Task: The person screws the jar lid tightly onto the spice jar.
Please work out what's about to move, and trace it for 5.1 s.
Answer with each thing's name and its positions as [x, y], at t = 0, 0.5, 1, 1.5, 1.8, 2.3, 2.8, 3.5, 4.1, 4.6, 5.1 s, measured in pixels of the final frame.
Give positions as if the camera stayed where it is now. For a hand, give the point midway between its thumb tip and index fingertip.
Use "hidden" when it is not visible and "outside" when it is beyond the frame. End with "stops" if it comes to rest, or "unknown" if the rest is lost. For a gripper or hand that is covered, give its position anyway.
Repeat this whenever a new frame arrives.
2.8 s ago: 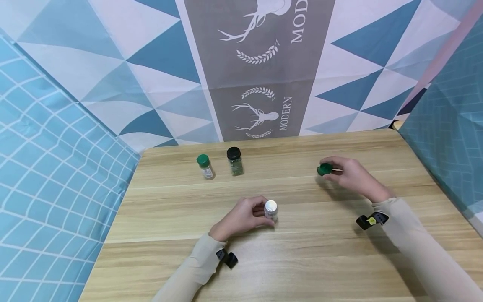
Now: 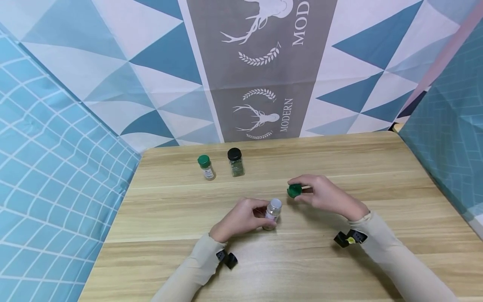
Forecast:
green jar lid: [294, 190] [293, 195] [290, 199] [289, 202] [289, 203] [287, 203] [285, 202] [280, 203] stops
right hand: [289, 193] [287, 198] [284, 202] [283, 207] [282, 209] [280, 209] [279, 208] [274, 208] stops

